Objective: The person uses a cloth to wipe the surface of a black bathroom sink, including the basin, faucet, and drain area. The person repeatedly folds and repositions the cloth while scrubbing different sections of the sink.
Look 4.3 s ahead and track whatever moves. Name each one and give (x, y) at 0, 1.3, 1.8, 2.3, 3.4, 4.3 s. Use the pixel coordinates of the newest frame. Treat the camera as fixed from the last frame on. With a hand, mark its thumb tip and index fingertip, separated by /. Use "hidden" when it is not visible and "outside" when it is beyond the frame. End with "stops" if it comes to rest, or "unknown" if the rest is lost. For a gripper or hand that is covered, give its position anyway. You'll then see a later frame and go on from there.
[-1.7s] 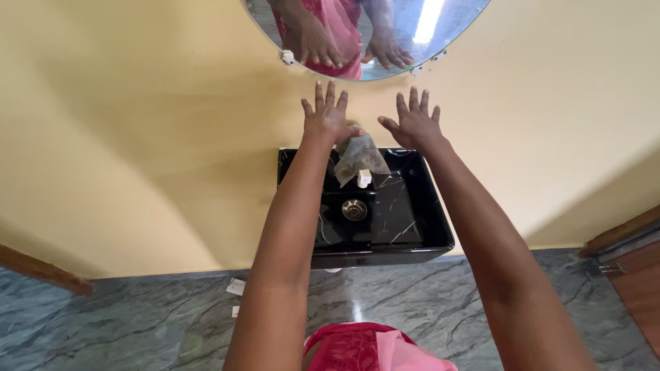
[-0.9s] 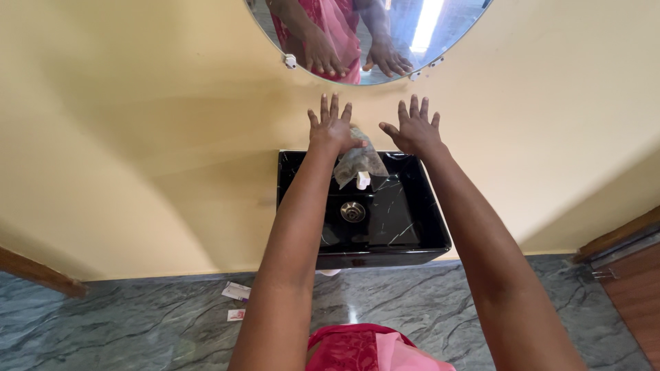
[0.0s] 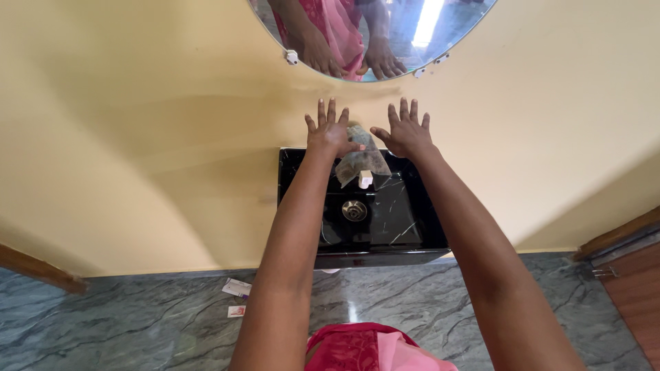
grey cleaning cloth: (362, 159) (346, 137) (377, 136) (390, 219) (403, 228) (312, 185)
left hand: (363, 152)/(346, 106) (356, 181)/(333, 141) (334, 338)/(334, 333) (388, 306)/(387, 307) (315, 354)/(319, 358) (314, 221)/(309, 199)
right hand: (371, 129)/(392, 103) (349, 157)/(341, 138) (404, 143)/(398, 138) (421, 228)/(413, 210) (413, 234)/(409, 233) (312, 210)/(306, 191)

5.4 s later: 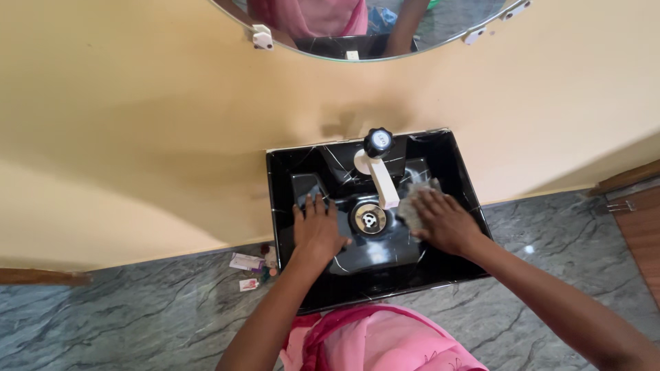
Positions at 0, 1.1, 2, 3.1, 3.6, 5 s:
grey cleaning cloth: (416, 207) (413, 169) (370, 251) (382, 235) (390, 242) (336, 169)
left hand: (349, 242)/(330, 199) (349, 250)/(329, 197) (346, 256)/(330, 198) (346, 256)/(329, 196) (345, 256)/(329, 196) (328, 190)/(319, 160)
right hand: (413, 235)/(413, 200) (389, 204)/(407, 163) (377, 285)/(359, 265) (370, 222)/(372, 221) (374, 230)/(377, 220) (336, 200)/(340, 164)

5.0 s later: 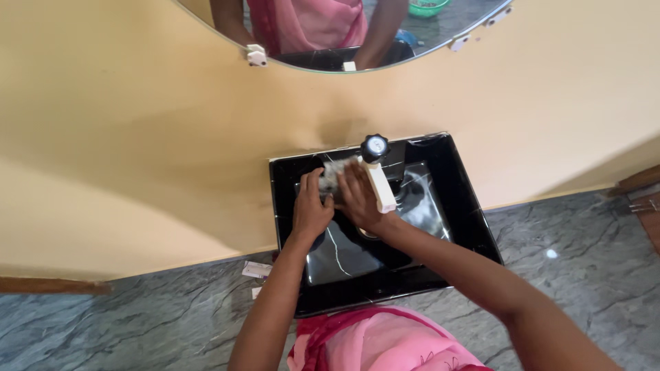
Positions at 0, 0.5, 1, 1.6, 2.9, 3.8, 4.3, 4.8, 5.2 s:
grey cleaning cloth: (337, 176) (404, 160) (403, 148) (402, 150) (371, 142) (371, 147) (373, 153) (371, 192) (379, 205)
left hand: (330, 196)/(320, 168) (332, 196)/(321, 165) (335, 197)/(329, 169) (336, 197)/(332, 177) (338, 197)/(334, 179) (340, 197)/(334, 180) stops
right hand: (337, 206)/(341, 171) (389, 182)/(395, 153) (388, 169)/(395, 151) (381, 190)/(393, 152) (370, 178)/(364, 153) (369, 179)/(360, 161) (391, 175)/(387, 150) (370, 185)/(381, 160) (390, 184)/(376, 190)

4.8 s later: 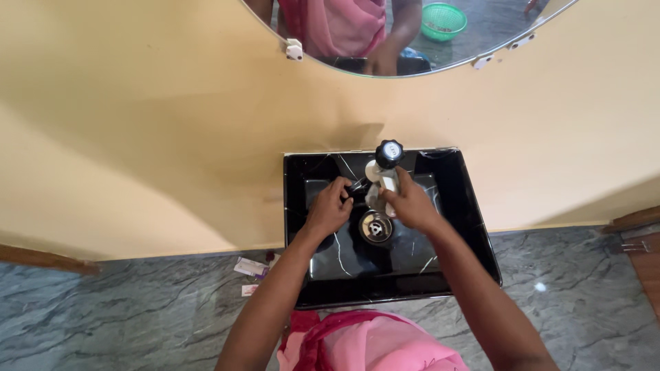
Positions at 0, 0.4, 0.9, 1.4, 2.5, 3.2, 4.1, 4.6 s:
grey cleaning cloth: (379, 196) (386, 209) (380, 218) (378, 221) (361, 200) (392, 237) (399, 142) (394, 150)
left hand: (352, 199)/(347, 184) (352, 198)/(348, 183) (351, 197)/(348, 183) (351, 199)/(348, 188) (350, 201)/(349, 195) (381, 221)/(380, 218) (413, 156)/(417, 144) (373, 165)/(376, 147)
right hand: (380, 189)/(391, 166) (399, 189)/(384, 194) (387, 207)/(374, 211) (391, 214)/(392, 209) (388, 211)/(375, 192) (416, 222)/(407, 204) (412, 144)/(415, 138) (422, 133)/(420, 132)

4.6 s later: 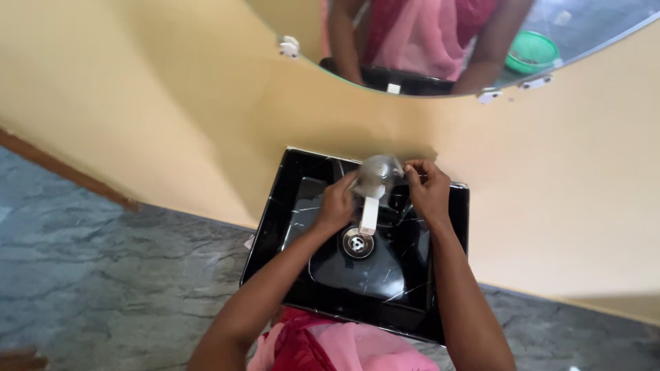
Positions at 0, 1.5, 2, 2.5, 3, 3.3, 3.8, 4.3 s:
grey cleaning cloth: (375, 177) (329, 181) (335, 186) (296, 166) (312, 190) (320, 222) (290, 178) (271, 273)
left hand: (349, 186)/(358, 170) (361, 214)/(347, 179) (348, 213)/(349, 190) (302, 197)/(298, 163) (338, 231)/(319, 193) (333, 268)/(325, 223) (288, 209)/(287, 183) (297, 304)/(287, 306)
right hand: (407, 168)/(408, 167) (384, 189)/(389, 176) (386, 188)/(391, 177) (388, 190)/(392, 180) (388, 190)/(392, 181) (389, 190)/(393, 178) stops

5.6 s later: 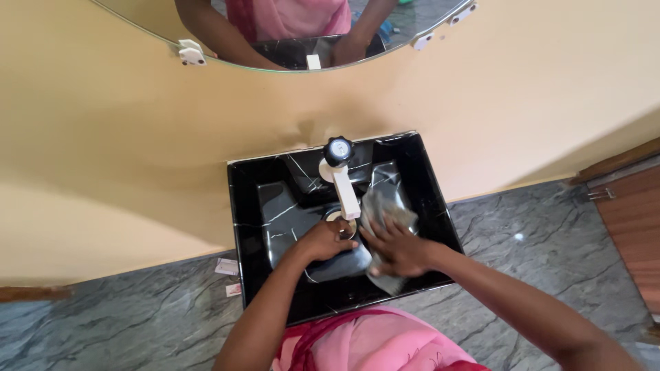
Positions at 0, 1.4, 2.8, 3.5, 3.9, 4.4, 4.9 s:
grey cleaning cloth: (390, 235) (399, 193) (415, 221) (405, 196) (414, 261) (355, 297) (400, 284)
left hand: (357, 247)/(349, 232) (367, 251)/(361, 231) (361, 253)/(355, 234) (358, 247)/(351, 236) (372, 241)/(370, 229) (359, 316)/(352, 287) (413, 298)/(413, 290)
right hand: (371, 272)/(362, 227) (414, 188)/(436, 175) (438, 249)/(440, 211) (408, 228)/(407, 202) (407, 290)/(401, 272) (407, 238)/(406, 236) (408, 247)/(406, 240)

